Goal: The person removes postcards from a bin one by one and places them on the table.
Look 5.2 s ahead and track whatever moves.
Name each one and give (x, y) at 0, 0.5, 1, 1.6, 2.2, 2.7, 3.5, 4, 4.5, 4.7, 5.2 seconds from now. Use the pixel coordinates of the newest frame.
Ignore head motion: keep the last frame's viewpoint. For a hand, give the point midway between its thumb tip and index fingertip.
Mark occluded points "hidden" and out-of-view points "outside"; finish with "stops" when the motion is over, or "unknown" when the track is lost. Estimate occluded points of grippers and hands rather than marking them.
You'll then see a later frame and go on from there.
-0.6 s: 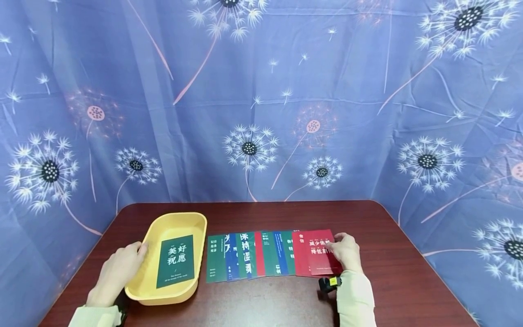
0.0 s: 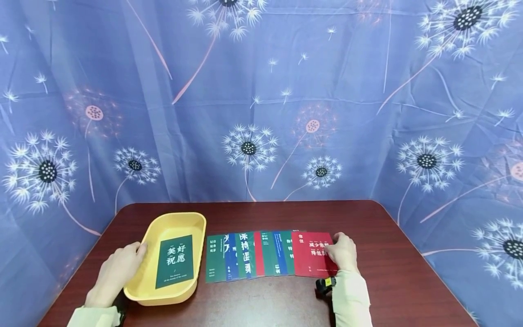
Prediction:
green postcard with white text: (175, 262) (175, 262) (175, 262) (175, 262) (175, 262) (170, 262) (161, 266) (157, 262) (171, 250) (182, 247) (227, 236)
right hand: (334, 243) (325, 228) (293, 221) (226, 219) (181, 225) (185, 231) (182, 239) (172, 246) (183, 232) (198, 231) (242, 221)

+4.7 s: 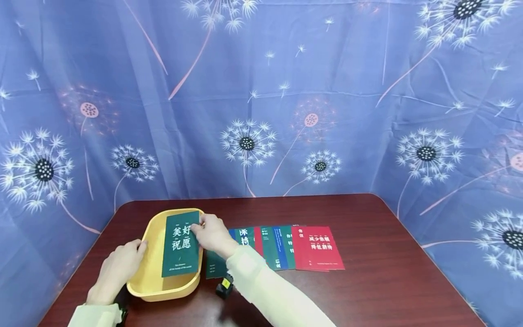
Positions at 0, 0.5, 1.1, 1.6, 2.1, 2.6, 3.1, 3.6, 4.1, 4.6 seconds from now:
green postcard with white text: (181, 244) (226, 232) (280, 225) (320, 229) (330, 241) (329, 245) stops
right hand: (197, 228) (241, 217) (293, 211) (332, 217) (340, 228) (338, 233) stops

